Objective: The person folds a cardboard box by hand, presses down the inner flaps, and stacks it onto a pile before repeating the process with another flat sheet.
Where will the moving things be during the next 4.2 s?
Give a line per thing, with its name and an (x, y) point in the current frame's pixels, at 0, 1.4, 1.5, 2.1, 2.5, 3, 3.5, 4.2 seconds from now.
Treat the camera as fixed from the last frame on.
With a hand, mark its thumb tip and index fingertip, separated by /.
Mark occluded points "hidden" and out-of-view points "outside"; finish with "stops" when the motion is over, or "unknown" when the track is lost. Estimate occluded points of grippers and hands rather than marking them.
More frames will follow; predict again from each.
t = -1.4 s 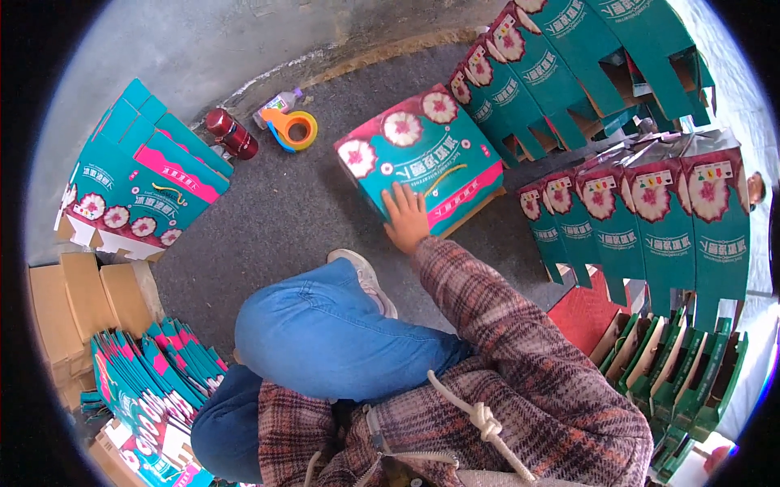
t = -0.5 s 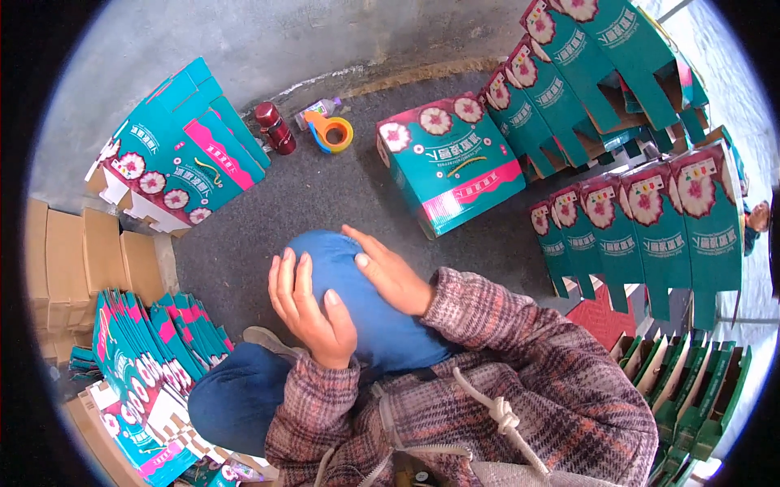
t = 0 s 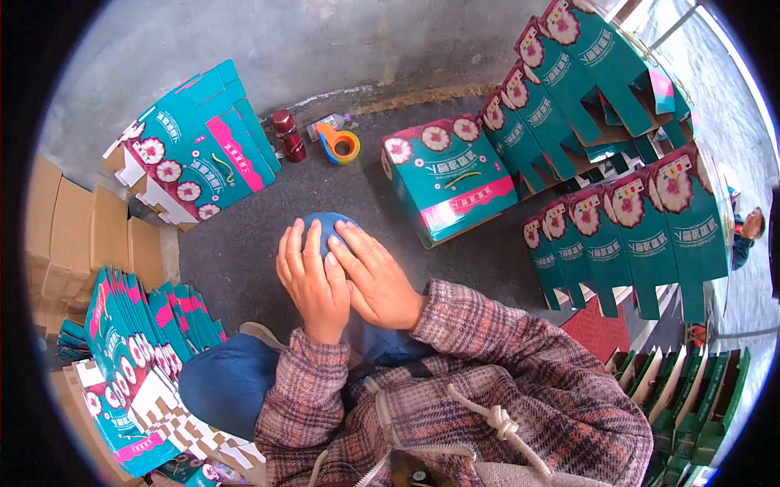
teal and pink cardboard gift box: (122, 347) (122, 347) (122, 347) (130, 357) (129, 366) (129, 371) (119, 371) (118, 328)
left hand: (334, 255)/(315, 224) (173, 363)/(173, 357) (169, 372)/(171, 365) (149, 379)/(154, 362) (137, 379)/(143, 368) (152, 391)/(151, 382) (141, 391)/(142, 390) (167, 423)/(146, 416)
right hand: (346, 284)/(333, 241) (304, 239)/(295, 224) (305, 236)/(296, 221) (321, 219)/(312, 205) (324, 216)/(316, 203) (321, 215)/(314, 202) (319, 223)/(312, 209) (362, 206)/(357, 183)

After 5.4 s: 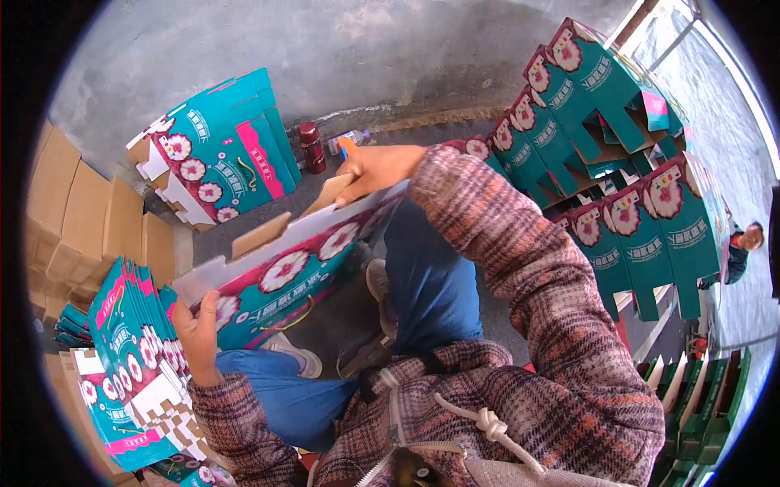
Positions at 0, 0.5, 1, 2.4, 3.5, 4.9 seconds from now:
teal and pink cardboard gift box: (290, 268) (284, 215) (295, 248) (300, 247) (288, 264) (291, 257)
left hand: (210, 292)/(198, 275) (276, 300)/(230, 254) (292, 287)/(266, 264) (284, 316)/(255, 281) (315, 338)/(296, 296) (331, 316)/(309, 295)
right hand: (341, 207)/(337, 201) (286, 186)/(285, 193) (295, 218)/(290, 228) (313, 194)/(322, 200) (301, 189)/(288, 180) (304, 181)/(295, 182)

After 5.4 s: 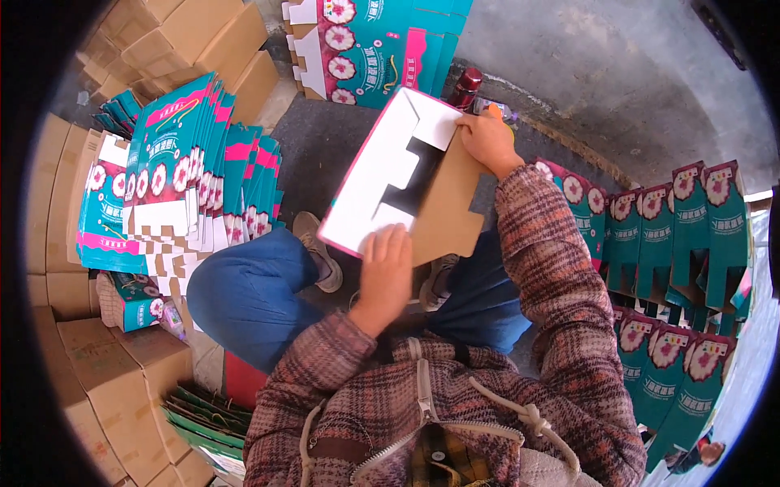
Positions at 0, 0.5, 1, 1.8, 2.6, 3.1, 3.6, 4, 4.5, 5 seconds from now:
teal and pink cardboard gift box: (402, 180) (372, 173) (373, 165) (364, 186) (379, 166) (397, 187) (393, 188) (395, 193) (396, 195) (390, 200)
left hand: (404, 259)/(405, 235) (334, 210)/(309, 185) (365, 218)/(352, 191) (260, 201)/(285, 199) (274, 190)/(296, 188) (327, 201)/(324, 195) (347, 213)/(340, 209) (339, 218)/(336, 213) (309, 213)/(310, 206) (348, 231)/(338, 217)
right hand: (465, 127)/(460, 123) (454, 133)/(463, 132) (418, 186)/(405, 154) (448, 114)/(438, 138) (472, 125)/(462, 138) (460, 145)/(460, 147) (435, 151)/(458, 164) (444, 122)/(459, 136) (452, 172)/(458, 140) (439, 165)/(450, 180)

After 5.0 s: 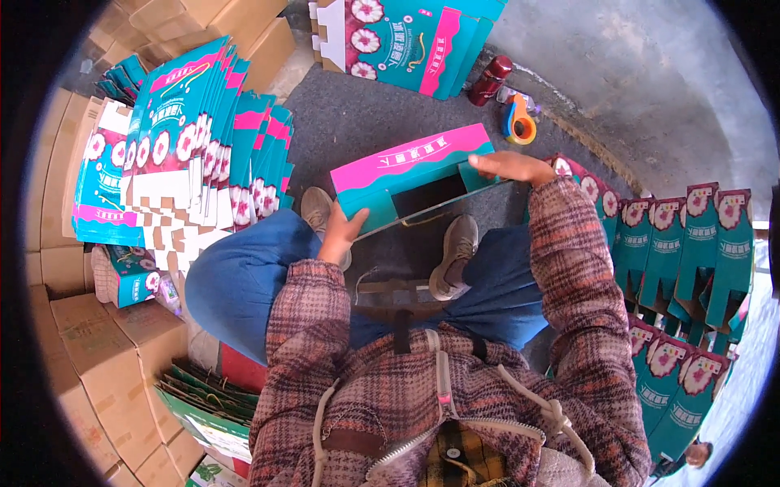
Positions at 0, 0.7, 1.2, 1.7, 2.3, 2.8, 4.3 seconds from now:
teal and pink cardboard gift box: (417, 183) (435, 173) (598, 154) (607, 217) (609, 211) stops
teal and pink cardboard gift box: (171, 122) (171, 122) (171, 122) (171, 122) (171, 122) (171, 122) (148, 140)
left hand: (366, 211)/(355, 195) (367, 196)/(358, 197) (525, 185)/(519, 165) (567, 236)/(569, 222) (486, 249)/(490, 225) (283, 236)/(254, 200) (146, 170)/(164, 159)
right hand: (474, 153)/(478, 169) (477, 161)/(494, 146) (632, 214)/(651, 203) (616, 286)/(628, 282) (568, 202)/(593, 185) (570, 188)/(557, 177) (484, 203)/(479, 185)

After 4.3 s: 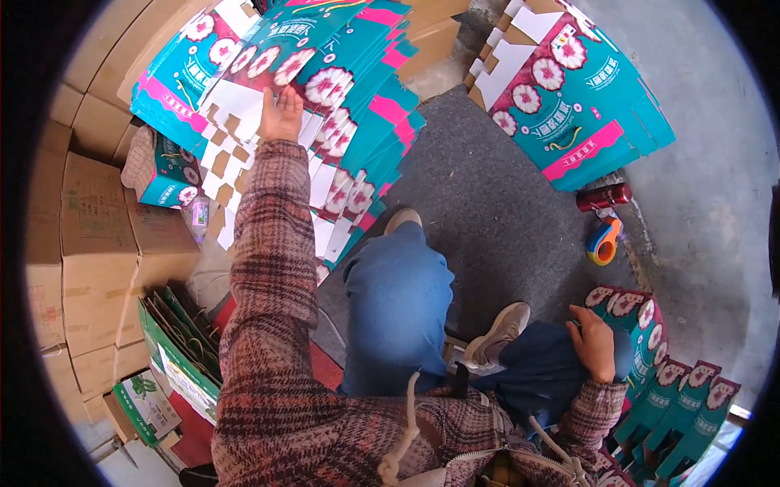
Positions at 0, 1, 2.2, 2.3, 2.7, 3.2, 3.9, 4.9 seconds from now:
teal and pink cardboard gift box: (278, 58) (541, 221) (545, 278) (547, 283) (581, 269) (564, 275) (563, 270) (553, 268)
left hand: (260, 88)/(284, 88) (493, 202)/(490, 173) (534, 322)/(541, 240) (536, 305)/(545, 242) (500, 309)/(555, 279) (492, 316)/(557, 303) (514, 347)/(551, 308) (535, 362)/(551, 331)
right hand: (572, 324)/(576, 307) (625, 332)/(641, 318) (610, 266)/(590, 264) (604, 268)/(584, 267) (654, 259)/(646, 261) (638, 252)/(639, 250) (627, 241)/(637, 214) (618, 244)/(613, 228)

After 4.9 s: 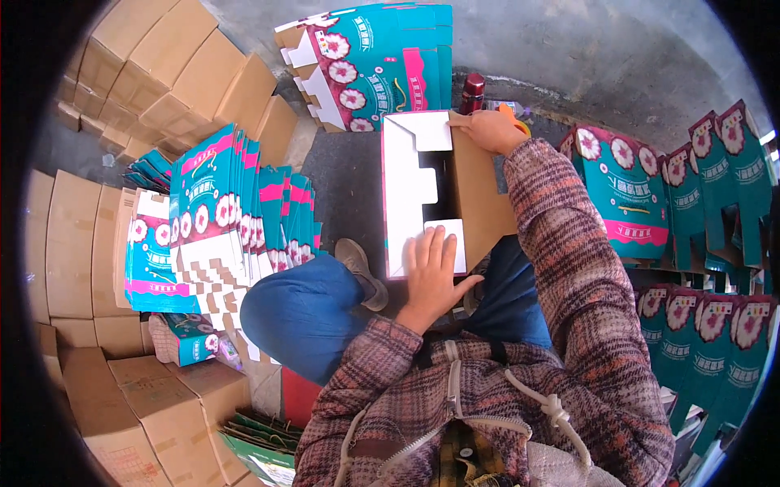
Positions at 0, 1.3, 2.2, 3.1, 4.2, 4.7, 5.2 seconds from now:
teal and pink cardboard gift box: (439, 192) (388, 186) (397, 184) (410, 191) (412, 208) (419, 207) (419, 211)
left hand: (472, 271)/(453, 237) (384, 237)/(358, 218) (397, 241)/(369, 217) (317, 237)/(329, 222) (379, 238)/(370, 235) (377, 239)/(370, 237) (347, 245)/(354, 237)
right hand: (463, 127)/(451, 121) (431, 155)/(446, 124) (435, 201)/(422, 169) (484, 111)/(467, 122) (445, 186)/(461, 178) (447, 137)/(467, 150) (469, 185)/(473, 159)

